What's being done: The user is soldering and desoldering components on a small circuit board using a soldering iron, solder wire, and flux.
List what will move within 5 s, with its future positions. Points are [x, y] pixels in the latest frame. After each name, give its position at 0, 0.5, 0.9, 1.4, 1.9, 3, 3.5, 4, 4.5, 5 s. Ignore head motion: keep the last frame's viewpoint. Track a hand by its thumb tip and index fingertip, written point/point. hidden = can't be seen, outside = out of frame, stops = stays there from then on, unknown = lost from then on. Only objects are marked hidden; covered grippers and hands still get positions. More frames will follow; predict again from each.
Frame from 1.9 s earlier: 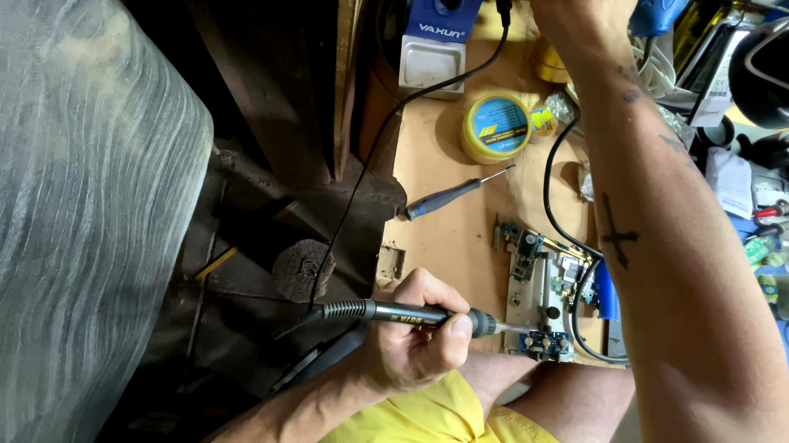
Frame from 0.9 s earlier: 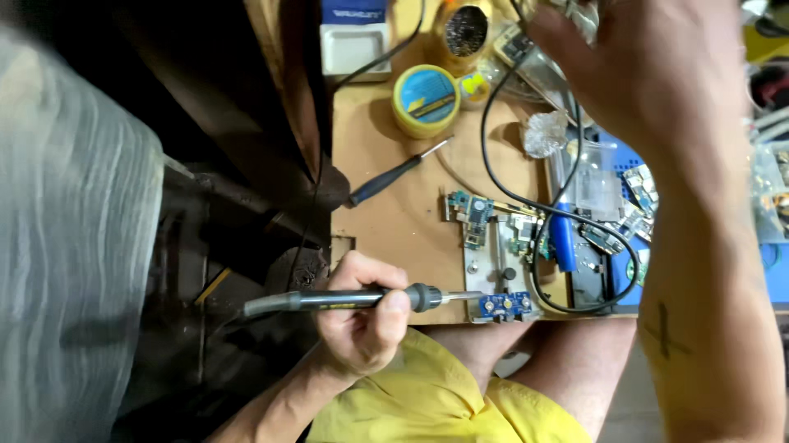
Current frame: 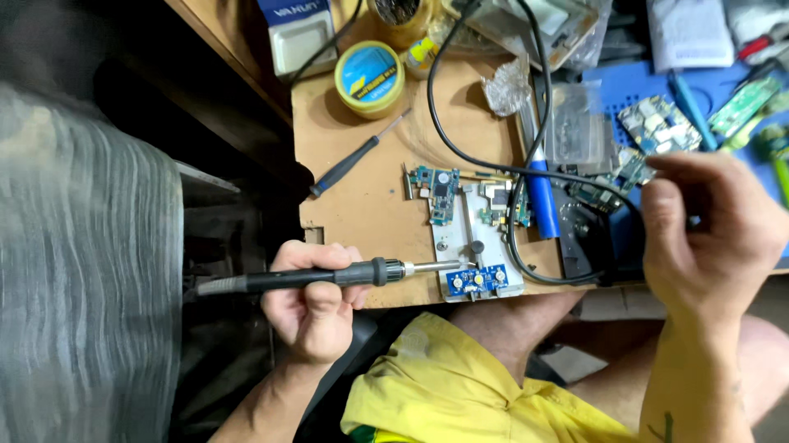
black soldering iron: [330, 276] [317, 286] [323, 285] [320, 285] [321, 283] [326, 285] [320, 285] [326, 291] [325, 286] [320, 288]
white folded paper leaflet: [690, 33] [690, 33] [690, 33] [690, 33] [690, 33] [690, 33] [726, 49] [762, 65] outside outside
left hand: [327, 290]/[343, 265] [322, 287]/[332, 278] [323, 282]/[333, 277] [322, 281]/[330, 277] [322, 276]/[332, 275] [325, 277]/[335, 276] [319, 278]/[331, 278] [324, 284]/[334, 283] [321, 285]/[334, 277] [327, 283]/[337, 294]
right hand: [664, 171]/[655, 163] [659, 183]/[652, 172] [652, 188]/[652, 174] [649, 190]/[644, 178] [649, 190]/[645, 177] [671, 184]/[656, 189] [650, 55]/[647, 8] [734, 63]/[756, 35] outside outside

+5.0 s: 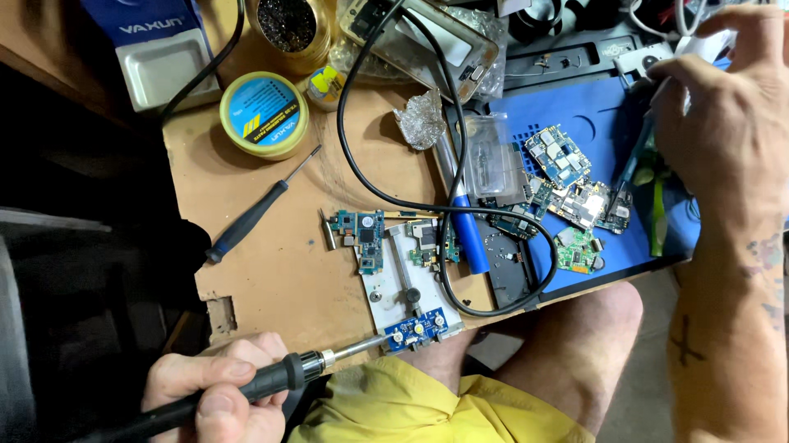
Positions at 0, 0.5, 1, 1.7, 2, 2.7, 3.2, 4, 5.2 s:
black soldering iron: [226, 394] [223, 394] [227, 390] [213, 400] [224, 398] [228, 388] [228, 374] [230, 383] [230, 387]
white folded paper leaflet: [703, 49] [647, 60] [639, 51] stops
left hand: [234, 389]/[250, 389] [228, 388]/[244, 377] [226, 394]/[245, 373] [216, 392]/[236, 377] [225, 389]/[240, 378] [222, 380]/[236, 368] [210, 372]/[236, 352] [215, 379]/[242, 363] [215, 378]/[238, 364]
right hand: [687, 80]/[646, 63] [647, 72]/[665, 69] [639, 77]/[645, 73] [586, 191]/[574, 202] [649, 198]/[620, 202] [764, 233]/[753, 226] [708, 210]/[738, 203] [742, 215]/[740, 218] [722, 223]/[726, 227]

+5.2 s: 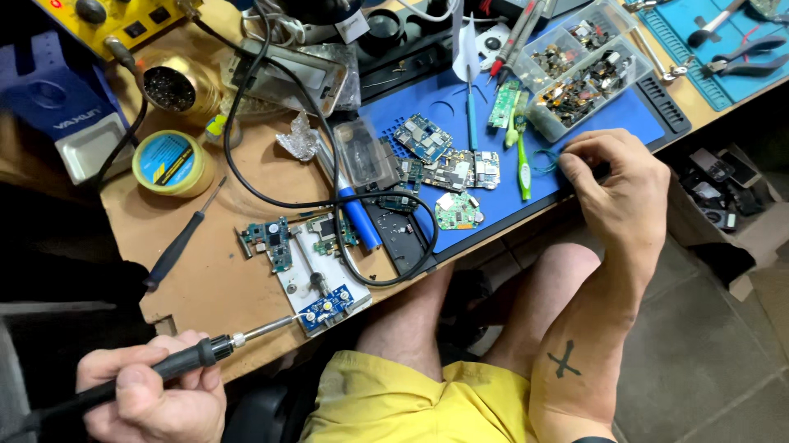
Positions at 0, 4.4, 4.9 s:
black soldering iron: [148, 375] [154, 359] [154, 360]
left hand: [128, 366]/[158, 359] [149, 343]/[180, 342] [147, 347]/[180, 344]

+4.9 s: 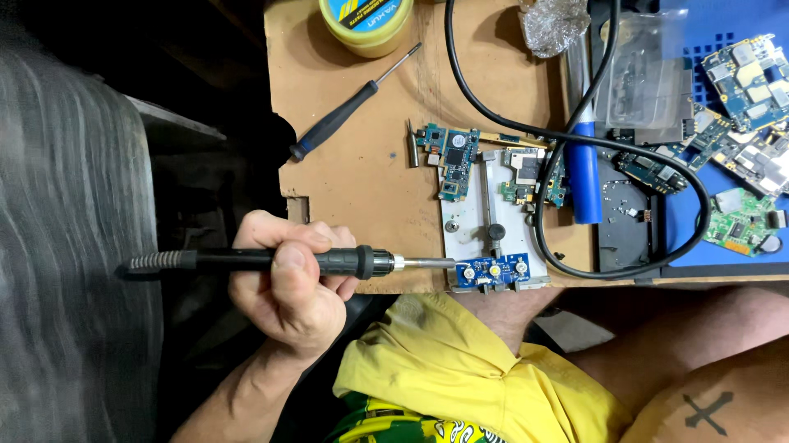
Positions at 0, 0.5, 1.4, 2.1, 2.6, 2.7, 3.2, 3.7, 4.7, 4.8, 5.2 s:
left hand: [297, 246]/[325, 249] [287, 249]/[310, 256] [286, 249]/[309, 254] [289, 244]/[310, 252] stops

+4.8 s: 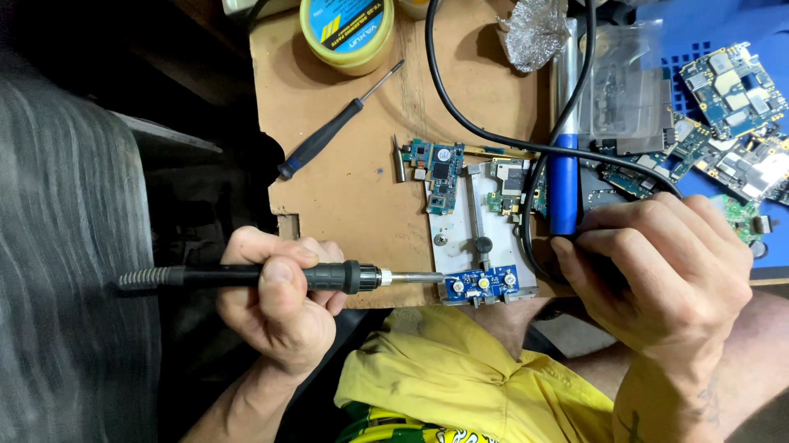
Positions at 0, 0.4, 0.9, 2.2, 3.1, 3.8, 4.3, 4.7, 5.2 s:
black soldering iron: [286, 276] [285, 276] [285, 272] [284, 276] [289, 264] [288, 264] [271, 273] [289, 287] [301, 314]
left hand: [280, 264]/[303, 268] [279, 264]/[303, 268] [279, 258]/[301, 264] [278, 263]/[303, 267] [286, 248]/[306, 259] [285, 251]/[306, 260] [265, 258]/[292, 264] [287, 322]/[307, 271] [309, 336]/[336, 294]

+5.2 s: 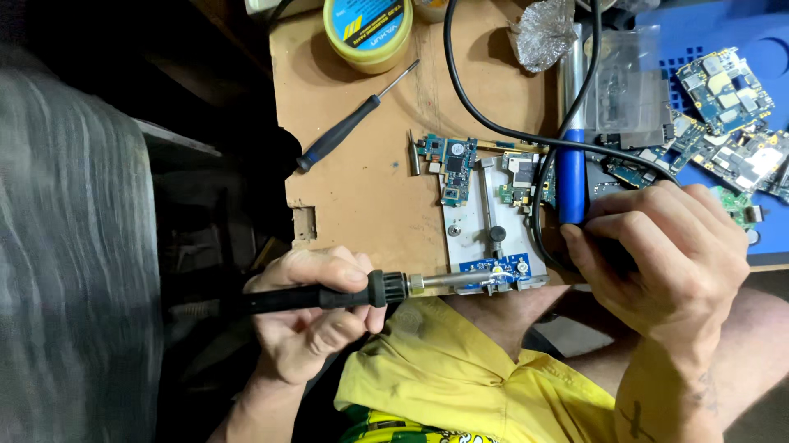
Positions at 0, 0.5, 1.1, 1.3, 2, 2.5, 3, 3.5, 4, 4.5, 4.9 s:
black soldering iron: [330, 295] [314, 293] [325, 294] stops
left hand: [341, 316]/[362, 278] [350, 293]/[347, 281] [355, 298]/[351, 283] [357, 299]/[351, 284] stops

